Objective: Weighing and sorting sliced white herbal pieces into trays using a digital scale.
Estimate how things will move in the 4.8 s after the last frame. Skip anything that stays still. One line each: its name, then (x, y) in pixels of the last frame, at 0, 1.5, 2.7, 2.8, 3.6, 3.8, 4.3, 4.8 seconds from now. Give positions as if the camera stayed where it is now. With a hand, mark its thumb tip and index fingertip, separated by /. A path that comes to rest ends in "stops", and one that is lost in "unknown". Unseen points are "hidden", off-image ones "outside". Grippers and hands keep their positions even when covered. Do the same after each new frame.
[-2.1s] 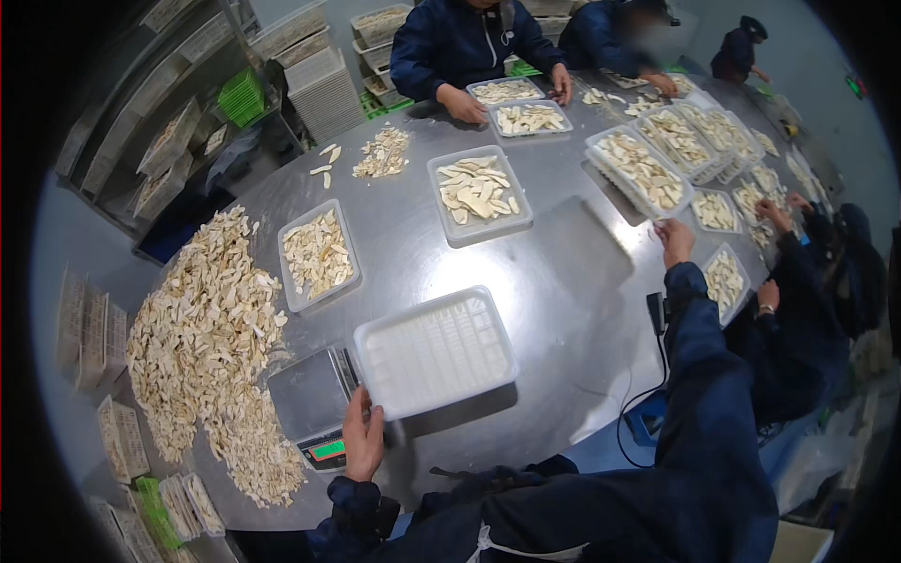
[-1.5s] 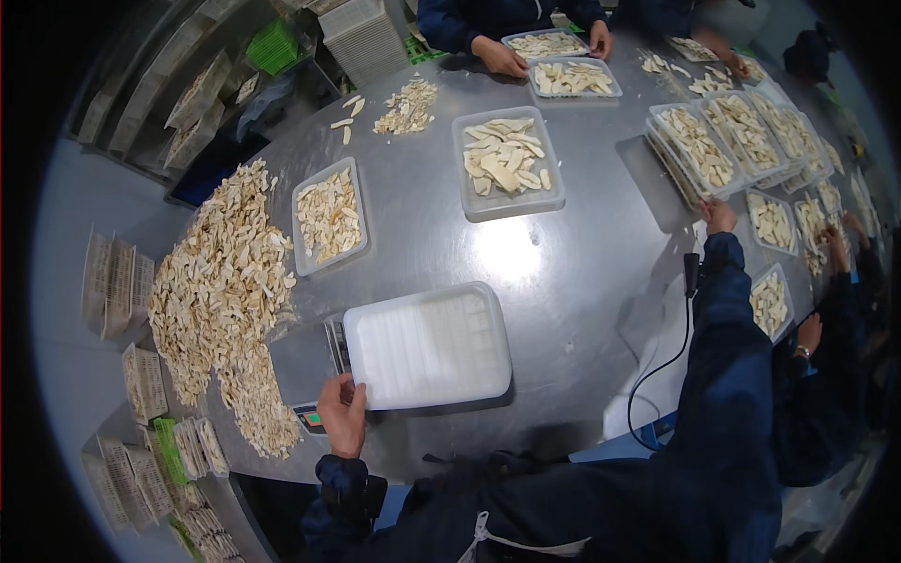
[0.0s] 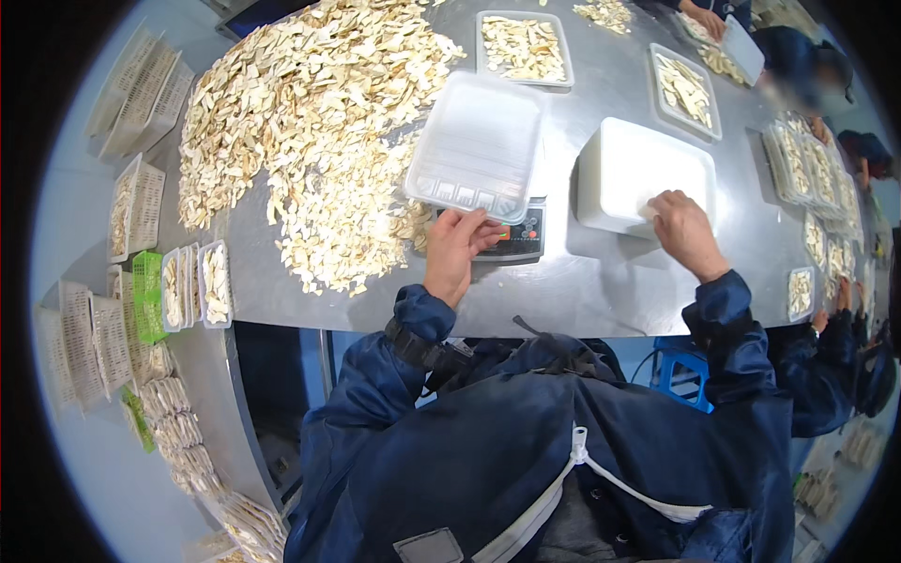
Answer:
empty clear plastic tray: (656, 176) (665, 99) (582, 71) (583, 72) (660, 172) (660, 183) (649, 184) (649, 184)
left hand: (478, 210)/(480, 218) (454, 210)/(474, 227) (438, 263)/(460, 273) (438, 262)/(460, 272) (467, 257)/(479, 268) (472, 261)/(482, 276) (455, 287)/(468, 301) (435, 312)/(450, 322)
right hand: (661, 218)/(656, 212) (712, 123)/(716, 123) (583, 49)/(578, 49) (580, 53)/(576, 53) (676, 220)/(675, 208) (671, 233)/(668, 217) (588, 75)/(579, 68) (559, 77)/(566, 86)

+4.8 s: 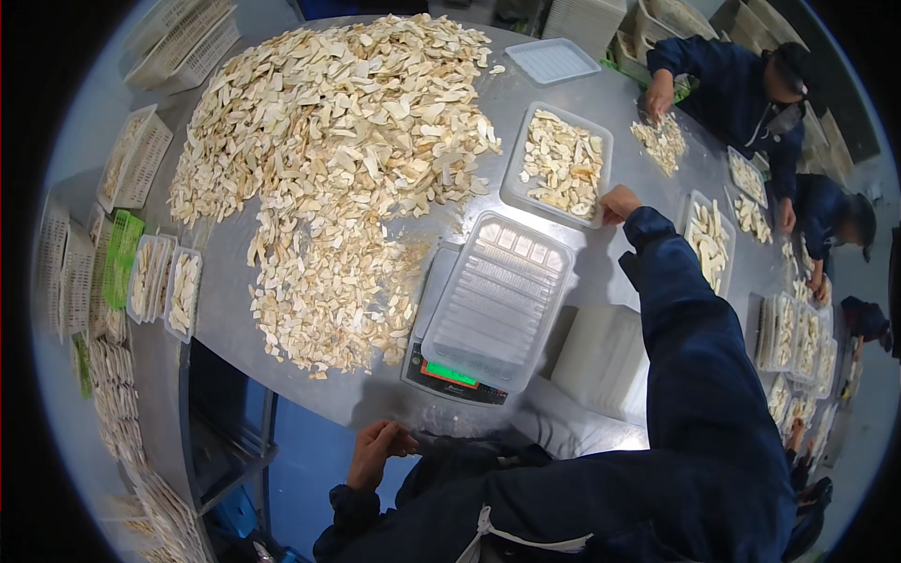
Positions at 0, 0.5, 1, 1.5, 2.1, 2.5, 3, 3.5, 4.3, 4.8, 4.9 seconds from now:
clear tray of small herb slices: (562, 163) (633, 205) (647, 211) stops
handful of white herb slices: hidden hidden hidden hidden hidden hidden (717, 185) (718, 202) (617, 236) (644, 208) (637, 211)
left hand: (393, 424)/(405, 435) (401, 403)/(410, 414) (410, 406)/(418, 416) (407, 406)/(416, 416) (392, 429)/(402, 439) (393, 423)/(405, 434) (398, 407)/(408, 419) stops
right hand: (595, 201)/(599, 210) (661, 247)/(660, 254) (680, 246)/(682, 245) (677, 250)/(669, 244) (680, 192)/(682, 194) (664, 197)/(674, 198) (717, 188)/(715, 189) (718, 201)/(704, 195) (628, 242)/(620, 231) (638, 217)/(634, 210) (637, 218)/(631, 211)

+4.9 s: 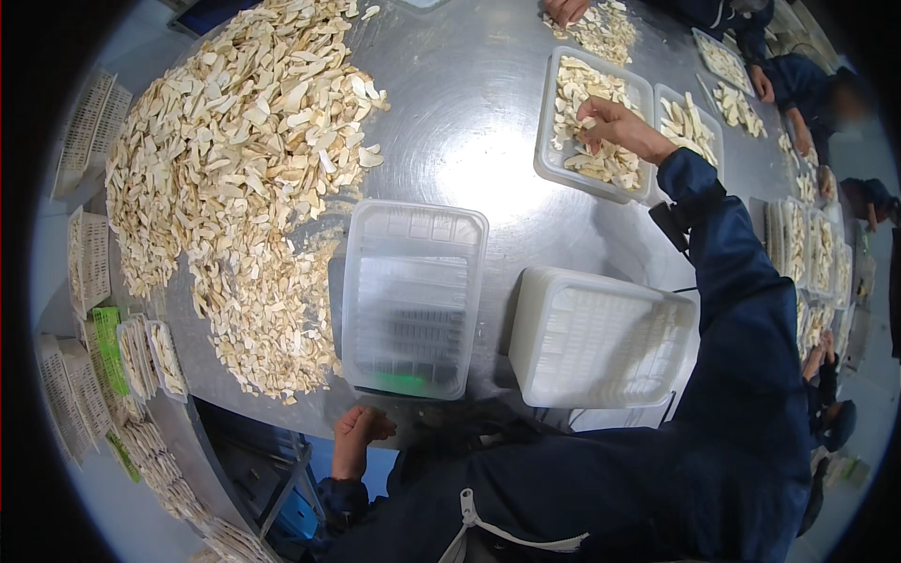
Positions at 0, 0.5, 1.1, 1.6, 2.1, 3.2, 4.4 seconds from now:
handful of white herb slices: (587, 125) (574, 152) (640, 53) hidden hidden hidden hidden
right hand: (588, 134)/(580, 127) (585, 162)/(585, 153) (643, 32)/(618, 29) (577, 72)/(577, 61) (632, 92)/(618, 98) (644, 164)/(632, 152) (624, 107)/(627, 104)

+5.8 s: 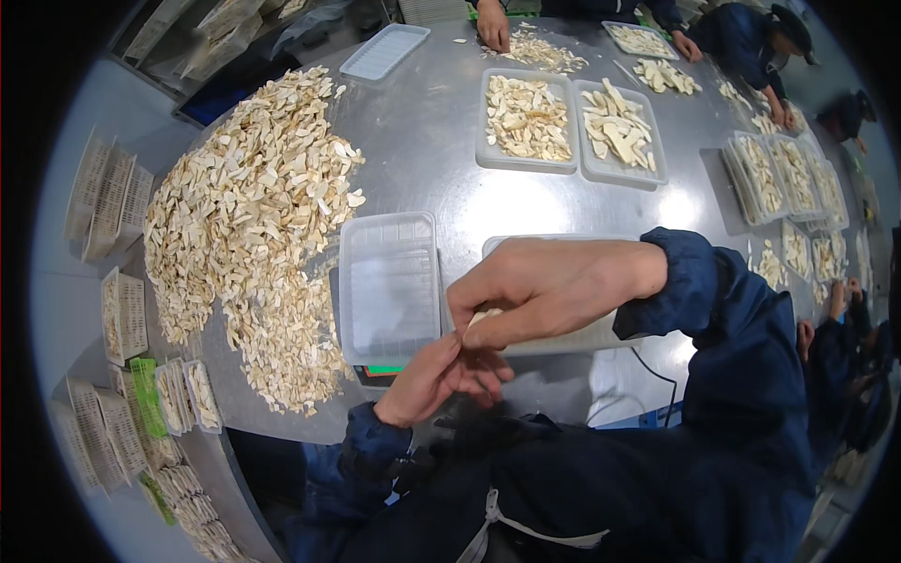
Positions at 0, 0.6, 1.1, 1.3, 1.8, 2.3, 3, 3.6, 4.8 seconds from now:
handful of white herb slices: (484, 318) (599, 302) (396, 394) (420, 380) (407, 397) (338, 415) (301, 374) (295, 341) (294, 382)
left hand: (454, 334)/(499, 346) (458, 349)/(495, 375) (392, 348)/(434, 350) (408, 354)/(455, 358) (397, 383)/(427, 373) (326, 402)/(342, 398) (290, 356)/(309, 354) (275, 314)/(302, 321) (290, 355)/(301, 361)
right hand: (480, 338)/(491, 334) (646, 244)/(582, 262) (397, 400)/(397, 383) (495, 388)/(495, 371) (544, 397)/(546, 393) (541, 383)/(546, 386) (551, 370)/(559, 373) (543, 373)/(552, 373) (480, 356)/(497, 336)

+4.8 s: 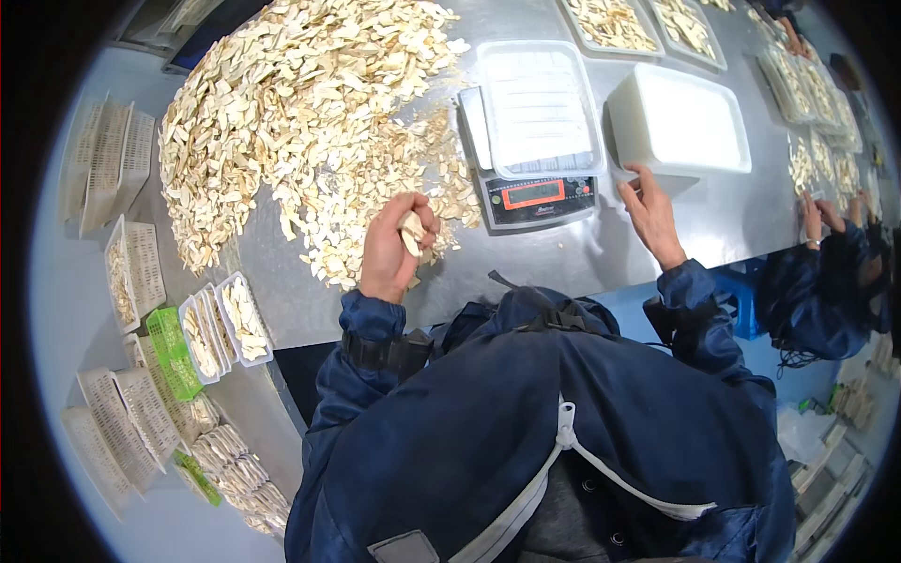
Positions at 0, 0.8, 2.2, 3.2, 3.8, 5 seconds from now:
empty clear plastic tray: (691, 120) (691, 120) (691, 120) outside (530, 88) (525, 101)
handful of white herb slices: (411, 232) (395, 259) (504, 241) (505, 244) (498, 255) (420, 262)
left hand: (407, 197)/(422, 203) (389, 225)/(403, 232) (514, 208)/(529, 213) (512, 206)/(528, 204) (508, 220)/(525, 224) (404, 237)/(431, 229)
right hand: (621, 186)/(627, 171) (700, 153)/(702, 132) (765, 106)/(766, 103) (742, 47)/(744, 45) (574, 129)/(572, 123) (591, 186)/(594, 170)

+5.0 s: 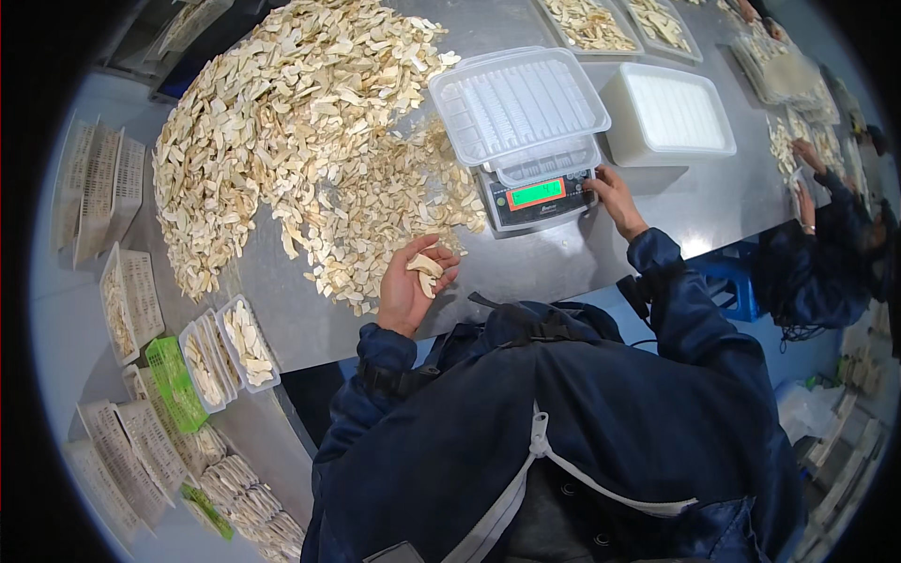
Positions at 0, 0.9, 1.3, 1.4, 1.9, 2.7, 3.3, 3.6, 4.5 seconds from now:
handful of white herb slices: (425, 272) (432, 234) (436, 199) (431, 186) (422, 235) hidden hidden hidden hidden
clear tray of large white slices: (249, 343) (249, 343) (249, 343) (249, 343) (249, 343) (249, 341) (269, 320) (317, 232) (487, 54)
left hand: (407, 248)/(433, 239) (395, 206)/(442, 190) (415, 170)/(452, 155) (409, 159)/(447, 145) (387, 207)/(430, 218) (282, 377)/(288, 377) (288, 377)/(292, 379) (294, 316)/(295, 317) (410, 142)/(402, 133)
right hand: (583, 184)/(584, 169) (616, 204)/(611, 212) (609, 206)/(611, 215) (610, 206)/(612, 216) (614, 205)/(617, 215) (589, 243)/(590, 247) (533, 235)/(535, 232) (516, 179)/(511, 175) (584, 67)/(580, 62)

